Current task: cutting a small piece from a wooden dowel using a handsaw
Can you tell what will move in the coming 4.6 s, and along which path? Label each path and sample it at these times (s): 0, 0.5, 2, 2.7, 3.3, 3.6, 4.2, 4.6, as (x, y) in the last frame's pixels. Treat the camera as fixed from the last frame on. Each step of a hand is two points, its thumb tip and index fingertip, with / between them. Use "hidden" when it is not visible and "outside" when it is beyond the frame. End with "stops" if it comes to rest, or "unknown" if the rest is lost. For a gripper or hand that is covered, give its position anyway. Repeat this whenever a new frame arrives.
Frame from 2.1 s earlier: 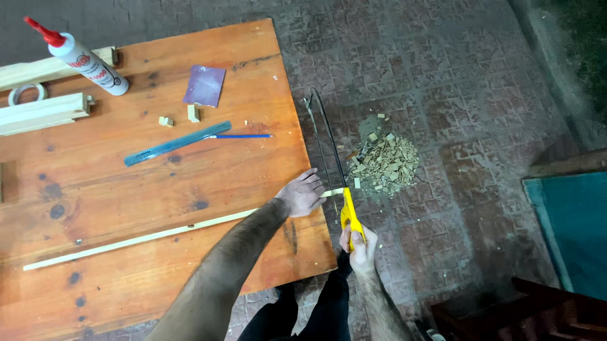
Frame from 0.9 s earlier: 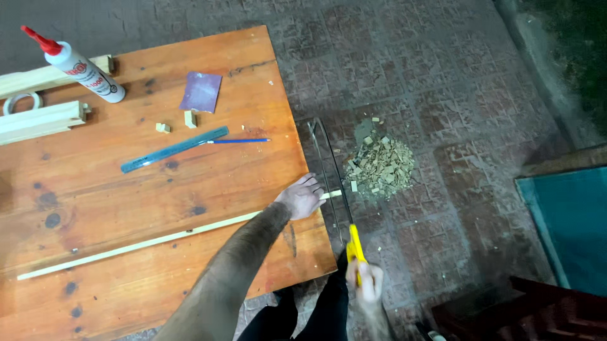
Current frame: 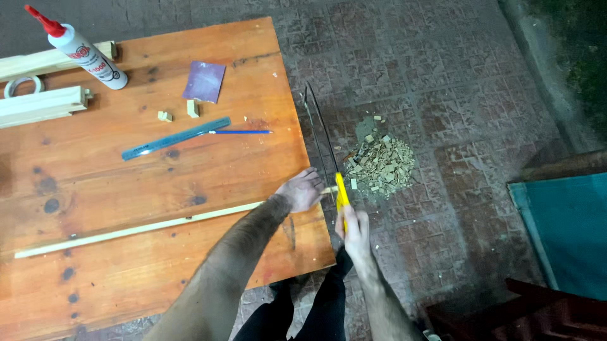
hacksaw with yellow handle: (336, 163) (341, 175) (336, 164) (355, 189) (340, 168) (340, 165) (351, 195) (354, 209)
right hand: (349, 206)/(340, 229) (353, 221)/(344, 238) (352, 209)/(349, 227) (371, 238)/(367, 238) (354, 215)/(350, 226) (355, 210)/(357, 220) (363, 247)/(352, 249) (367, 250)/(358, 247)

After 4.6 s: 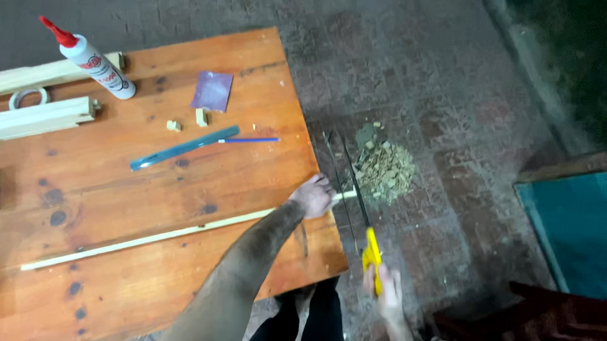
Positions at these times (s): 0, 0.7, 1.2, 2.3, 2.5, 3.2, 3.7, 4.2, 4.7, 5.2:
hacksaw with yellow handle: (365, 214) (356, 188) (391, 207) (380, 198) (382, 198) (383, 204) (358, 199) (354, 193) (354, 181) (353, 176)
right hand: (380, 255)/(370, 253) (370, 231)/(358, 247) (408, 286)/(390, 300) (393, 252)/(383, 266) (394, 252)/(383, 267) (396, 260)/(384, 276) (377, 253)/(369, 269) (367, 242)/(362, 261) (361, 228)/(354, 249) (368, 220)/(357, 240)

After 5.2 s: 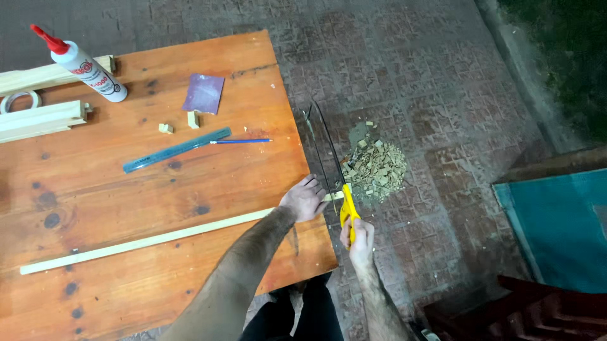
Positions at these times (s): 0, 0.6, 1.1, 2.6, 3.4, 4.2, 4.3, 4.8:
hacksaw with yellow handle: (342, 175) (339, 176) (341, 177) (342, 183) (342, 180) (353, 210) (352, 206) (341, 172)
long thin wooden dowel: (182, 233) (180, 231) (186, 237) (183, 244) (187, 245) (189, 244) (188, 242) (184, 250)
right hand: (357, 217)/(346, 237) (352, 219)/(343, 241) (355, 221)/(347, 239) (355, 226)/(350, 248) (356, 221)/(349, 241) (365, 264)/(365, 267) (364, 264)/(365, 265) (344, 203)/(346, 214)

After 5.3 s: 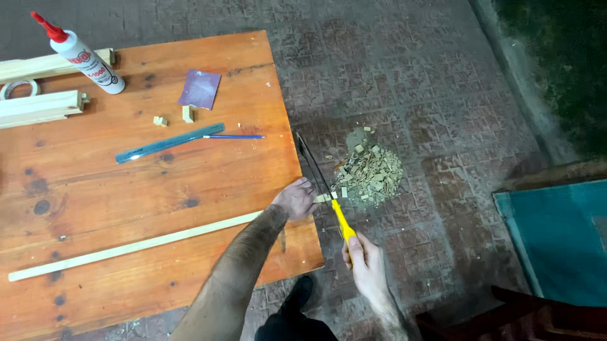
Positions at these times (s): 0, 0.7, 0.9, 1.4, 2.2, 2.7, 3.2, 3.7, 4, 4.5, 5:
hacksaw with yellow handle: (333, 198) (338, 193) (342, 193) (323, 165) (339, 191) (337, 191) (340, 203) (334, 182) (327, 168) (330, 165) (331, 177)
right hand: (350, 239)/(345, 257) (350, 236)/(347, 238) (359, 237)/(352, 238) (332, 190)/(333, 198) (351, 230)/(352, 243) (355, 227)/(349, 247) (355, 249)/(352, 258) (348, 219)/(343, 233) (339, 203)/(334, 219) (342, 197)/(335, 216) (345, 216)/(341, 234)

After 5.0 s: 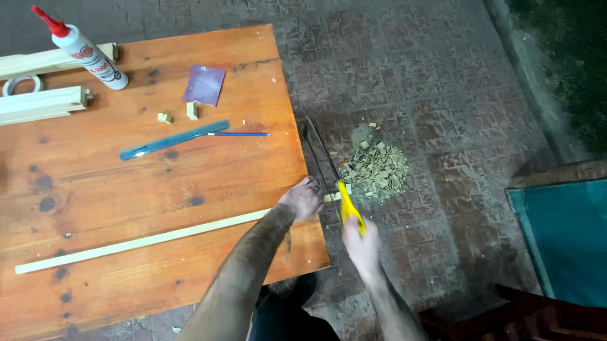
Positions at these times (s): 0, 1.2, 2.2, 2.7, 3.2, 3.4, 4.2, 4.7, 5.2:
hacksaw with yellow handle: (338, 178) (333, 168) (337, 176) (337, 182) (343, 183) (330, 167) (347, 201) (345, 198) (354, 216)
right hand: (352, 218)/(347, 236) (340, 198)/(339, 217) (339, 202)/(350, 201) (339, 211)/(346, 212) (345, 211)/(347, 214) (334, 196)/(338, 199) (353, 237)/(352, 243) (350, 237)/(350, 243) (360, 267)/(362, 280)

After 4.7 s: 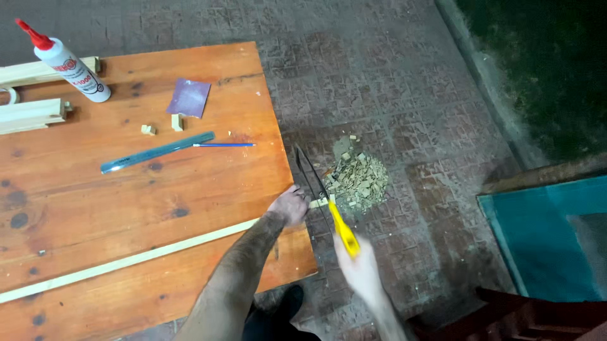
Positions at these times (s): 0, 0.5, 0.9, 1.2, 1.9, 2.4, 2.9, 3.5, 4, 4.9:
hacksaw with yellow handle: (330, 201) (339, 218) (338, 205) (323, 183) (334, 196) (330, 192) (323, 186) (337, 199) (333, 201) (327, 183)
long thin wooden dowel: (159, 252) (156, 254) (158, 250) (155, 237) (163, 246) (163, 254) (161, 254) (167, 246) (164, 252) (170, 230)
right hand: (336, 237)/(337, 244) (347, 266)/(349, 279) (362, 241)/(358, 255) (337, 218)/(328, 234) (353, 235)/(351, 234) (343, 216)/(342, 223) (332, 210)/(333, 211) (356, 227)/(350, 239) (347, 237)/(347, 235) (336, 219)/(336, 238)

